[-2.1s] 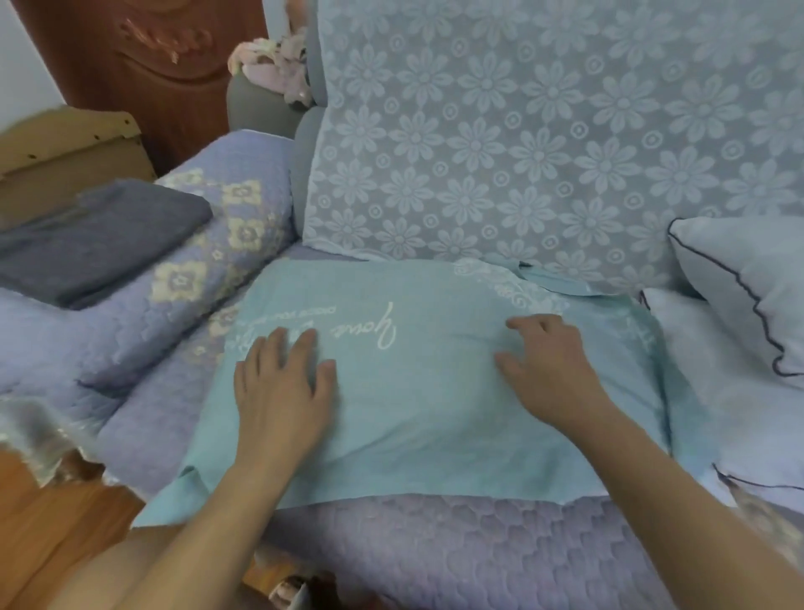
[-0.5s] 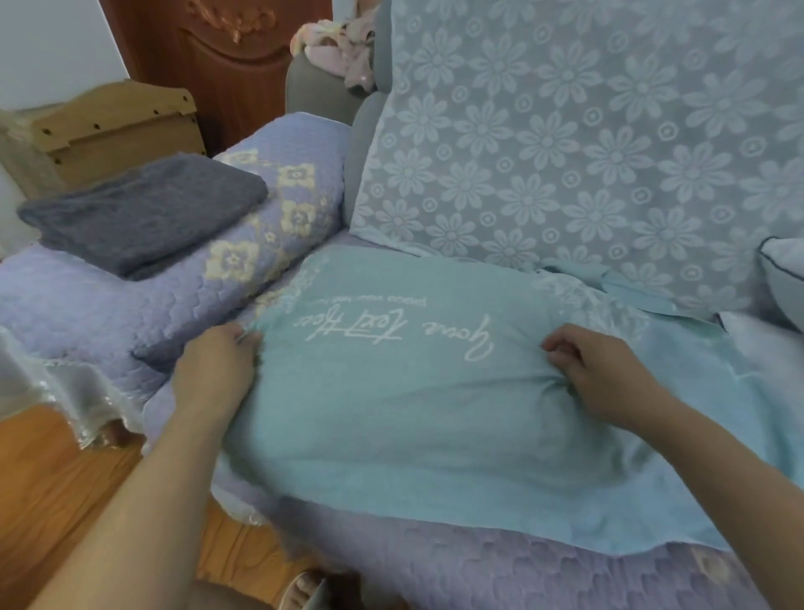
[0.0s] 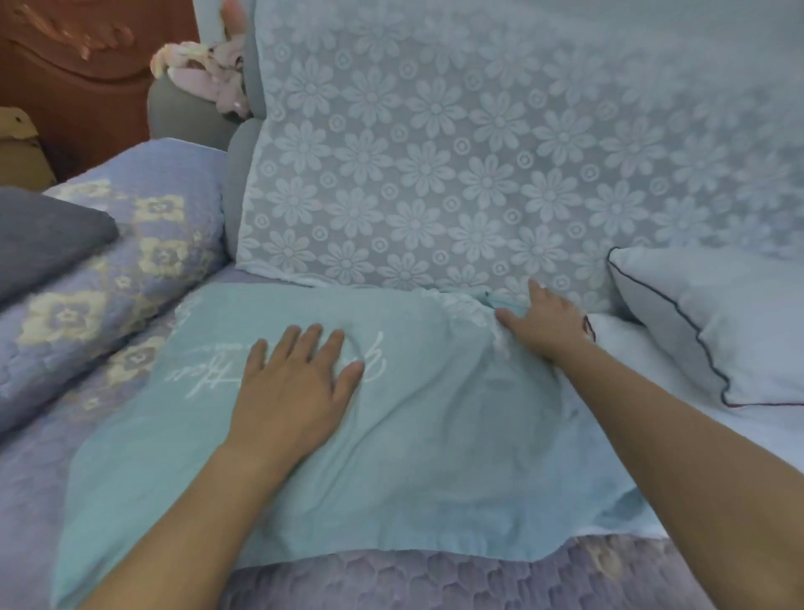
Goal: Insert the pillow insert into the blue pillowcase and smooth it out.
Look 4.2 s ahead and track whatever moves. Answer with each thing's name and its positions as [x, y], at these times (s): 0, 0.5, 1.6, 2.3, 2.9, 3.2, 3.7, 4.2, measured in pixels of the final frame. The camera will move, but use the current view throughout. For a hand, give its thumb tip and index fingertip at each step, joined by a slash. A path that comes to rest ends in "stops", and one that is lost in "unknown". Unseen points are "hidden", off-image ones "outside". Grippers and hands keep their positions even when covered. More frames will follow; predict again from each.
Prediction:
blue printed pillowcase: [377, 428] [415, 417] [436, 444] [412, 426] [464, 260] [427, 103] [288, 32] [433, 27]
plain white pillow insert: hidden hidden hidden hidden [764, 182] [529, 117] outside outside
left hand: [355, 362]/[338, 331] [390, 356]/[375, 319] [410, 409]/[390, 365] [408, 348]/[380, 375] outside/[727, 190] outside outside outside
right hand: [495, 310]/[534, 282] [577, 302]/[574, 303] [570, 421]/[576, 379] [552, 339]/[583, 357] [667, 204]/[663, 227] outside outside outside

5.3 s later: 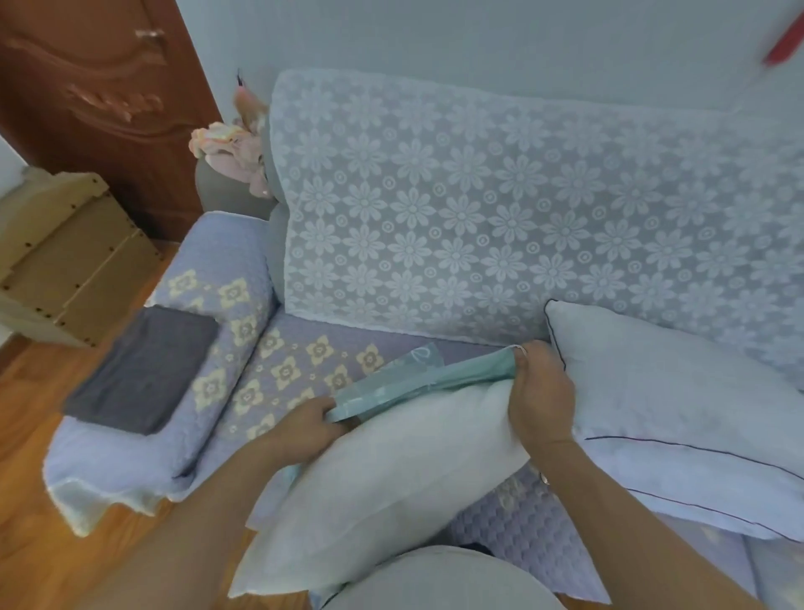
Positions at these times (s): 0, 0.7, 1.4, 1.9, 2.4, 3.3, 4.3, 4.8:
blue printed pillowcase: [415, 380] [485, 73] [406, 172] [438, 201] [385, 399] [396, 395] [370, 397] [295, 375]
plain white pillow insert: [389, 484] [381, 245] [402, 297] [415, 343] [500, 416] [500, 416] [486, 404] [421, 413]
left hand: [360, 417]/[355, 417] [116, 117]/[156, 101] [230, 105]/[242, 90] outside [419, 458]/[419, 441] [400, 397]/[390, 373] [303, 367]/[279, 363] [348, 380]/[342, 360]
right hand: [526, 351]/[517, 362] [698, 36]/[661, 80] [608, 91]/[585, 121] [561, 248]/[536, 261] [560, 491]/[561, 502] [480, 378]/[483, 386] [478, 453]/[475, 455] [400, 337]/[406, 333]

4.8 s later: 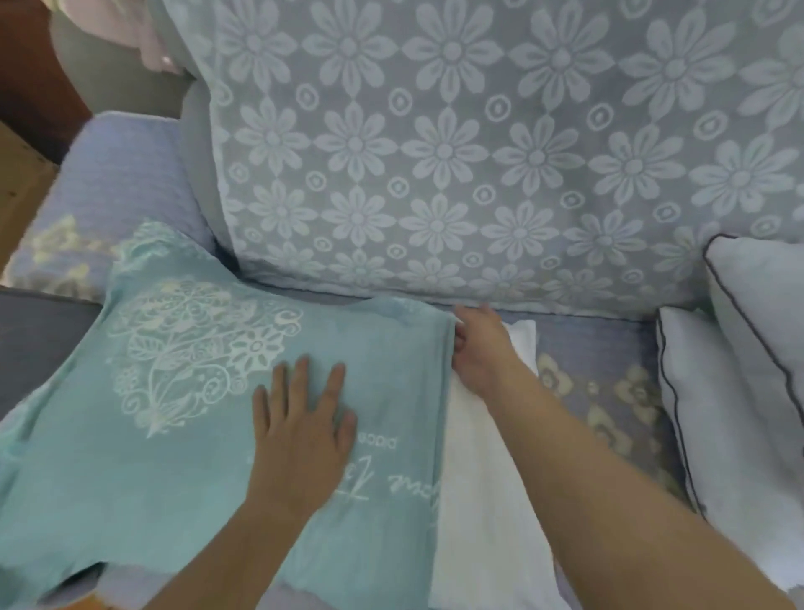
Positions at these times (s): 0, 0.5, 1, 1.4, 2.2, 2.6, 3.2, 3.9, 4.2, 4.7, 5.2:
blue printed pillowcase: [226, 428] [281, 403] [312, 442] [311, 455] [307, 447] [331, 452] [322, 432] [89, 392] outside [102, 342] hidden
plain white pillow insert: [490, 478] [513, 476] [535, 463] [517, 464] [506, 462] [508, 402] [488, 464] [402, 473] [301, 546] outside hidden
left hand: [342, 414]/[329, 372] [457, 533]/[433, 499] outside [484, 480]/[462, 479] [464, 556]/[454, 578] [526, 607]/outside [439, 387]/[434, 399] [388, 412]/[368, 415] [190, 454]/[243, 399] outside unknown
right hand: [435, 320]/[444, 310] [510, 387]/[510, 373] [457, 411]/[442, 417] [540, 478]/[545, 447] [532, 551]/[534, 489] [459, 525]/[460, 472] [505, 379]/[507, 366] [392, 496]/[399, 370] [165, 569]/[164, 477] [367, 523]/[376, 516] [464, 215]/[528, 319]

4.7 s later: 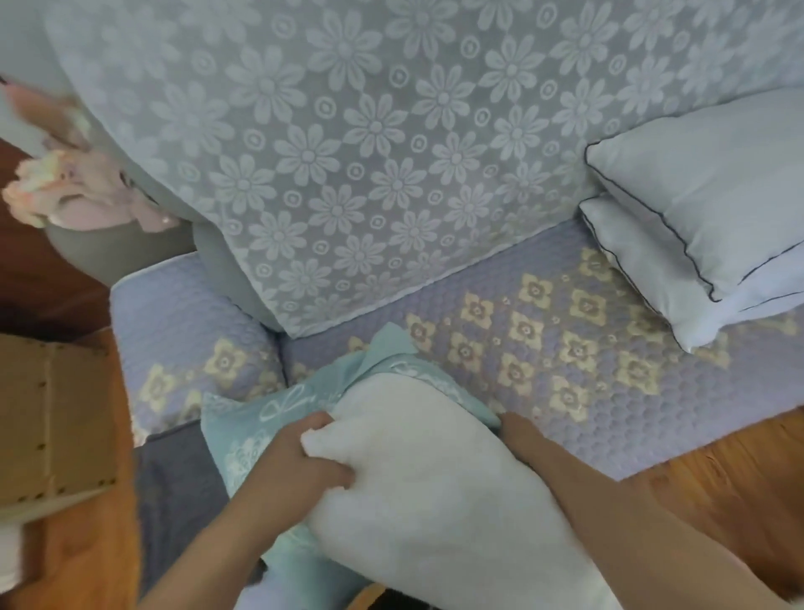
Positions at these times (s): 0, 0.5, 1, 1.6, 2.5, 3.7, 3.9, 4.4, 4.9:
blue printed pillowcase: [283, 415] [354, 308] [567, 254] [542, 232] [517, 229] [526, 196] [515, 172] [513, 172] [532, 176]
plain white pillow insert: [446, 503] [540, 488] [620, 414] [608, 389] [598, 362] [560, 355] [544, 346] [553, 341] [566, 343]
left hand: [352, 476]/[331, 460] [284, 580]/[267, 531] [500, 296]/[474, 274] [514, 224]/[516, 250] [573, 312]/[540, 295] [496, 234]/[500, 210] [498, 176]/[507, 179] [450, 194]/[458, 165] [488, 198]/[484, 191]
right hand: [481, 428]/[483, 425] [497, 269]/[530, 289] [568, 210]/[584, 234] [551, 266]/[540, 216] [633, 210]/[619, 165] [569, 182]/[562, 157] [554, 183]/[522, 187] [557, 163]/[537, 167] [583, 176]/[586, 146]

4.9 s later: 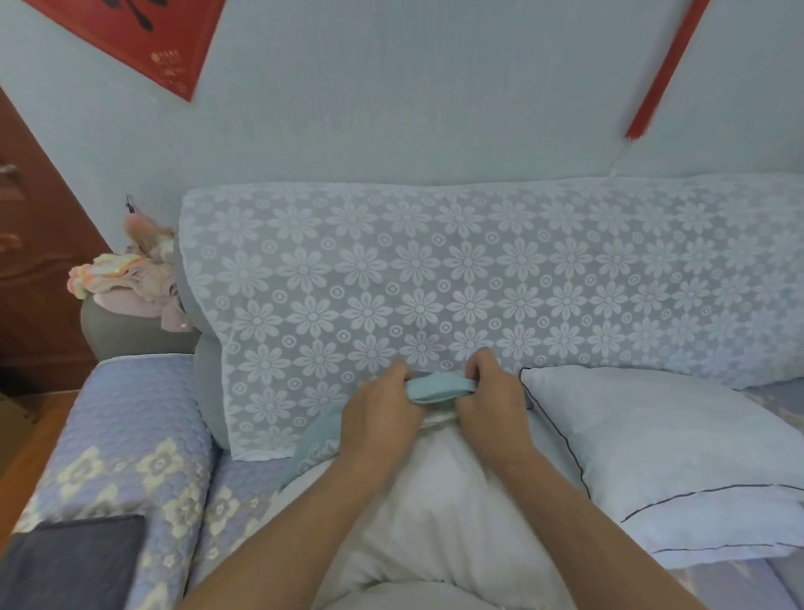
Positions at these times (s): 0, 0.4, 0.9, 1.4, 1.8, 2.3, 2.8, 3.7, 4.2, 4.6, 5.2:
blue printed pillowcase: [436, 389] [426, 398] [423, 415] [418, 393] [430, 402] [432, 400] [426, 388] [424, 426] [439, 421] [440, 403] [421, 413]
plain white pillow insert: [433, 516] [420, 520] [437, 523] [443, 519] [428, 522] [424, 529] [428, 534] [435, 533] [439, 524] [392, 520] [408, 507]
left hand: [408, 394]/[404, 389] [409, 414]/[423, 404] [425, 421]/[427, 431] [409, 390]/[395, 403] [401, 426]/[409, 422] [394, 416]/[404, 376] [423, 410]/[424, 403] [420, 476]/[441, 452] [430, 440]/[452, 431] [441, 443]/[448, 430] [374, 448]/[385, 444]
right hand: [467, 398]/[466, 382] [453, 406]/[426, 386] [438, 406]/[417, 392] [429, 423]/[411, 381] [464, 406]/[458, 387] [472, 420]/[466, 398] [435, 411]/[437, 409] [435, 432]/[422, 418] [507, 478]/[493, 486] [439, 445]/[438, 457] [438, 433]/[430, 382]

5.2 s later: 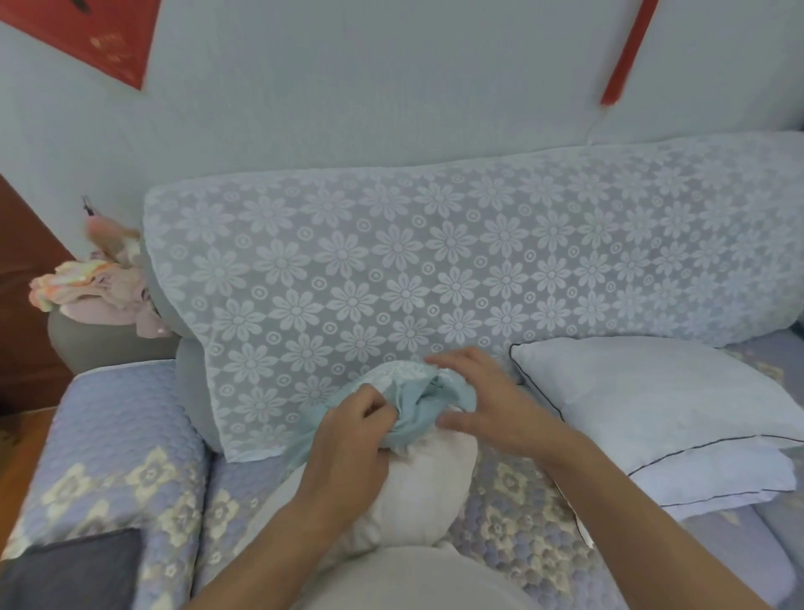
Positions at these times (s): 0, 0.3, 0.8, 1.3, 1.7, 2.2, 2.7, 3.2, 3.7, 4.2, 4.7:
blue printed pillowcase: [415, 400] [390, 375] [419, 453] [457, 453] [462, 478] [472, 440] [451, 458] [466, 443] [438, 427] [498, 533] [552, 583]
plain white pillow insert: [408, 497] [353, 489] [300, 479] [343, 449] [330, 456] [369, 375] [372, 387] [376, 364] [374, 310] [397, 416] [371, 531]
left hand: [369, 440]/[380, 435] [347, 376]/[353, 361] [352, 422]/[352, 440] [403, 393]/[398, 417] [406, 426]/[404, 448] [401, 388]/[416, 399] [429, 423]/[444, 431] [393, 392]/[419, 405] [399, 330]/[402, 336] [412, 457]/[412, 429] [393, 493]/[423, 424]
right hand: [433, 419]/[421, 368] [397, 384]/[418, 384] [426, 398]/[413, 418] [424, 411]/[430, 392] [442, 439]/[458, 456] [465, 367]/[450, 383] [459, 411]/[472, 439] [529, 396]/[509, 388] [472, 405]/[448, 394] [589, 536]/[562, 522] [416, 530]/[384, 498]

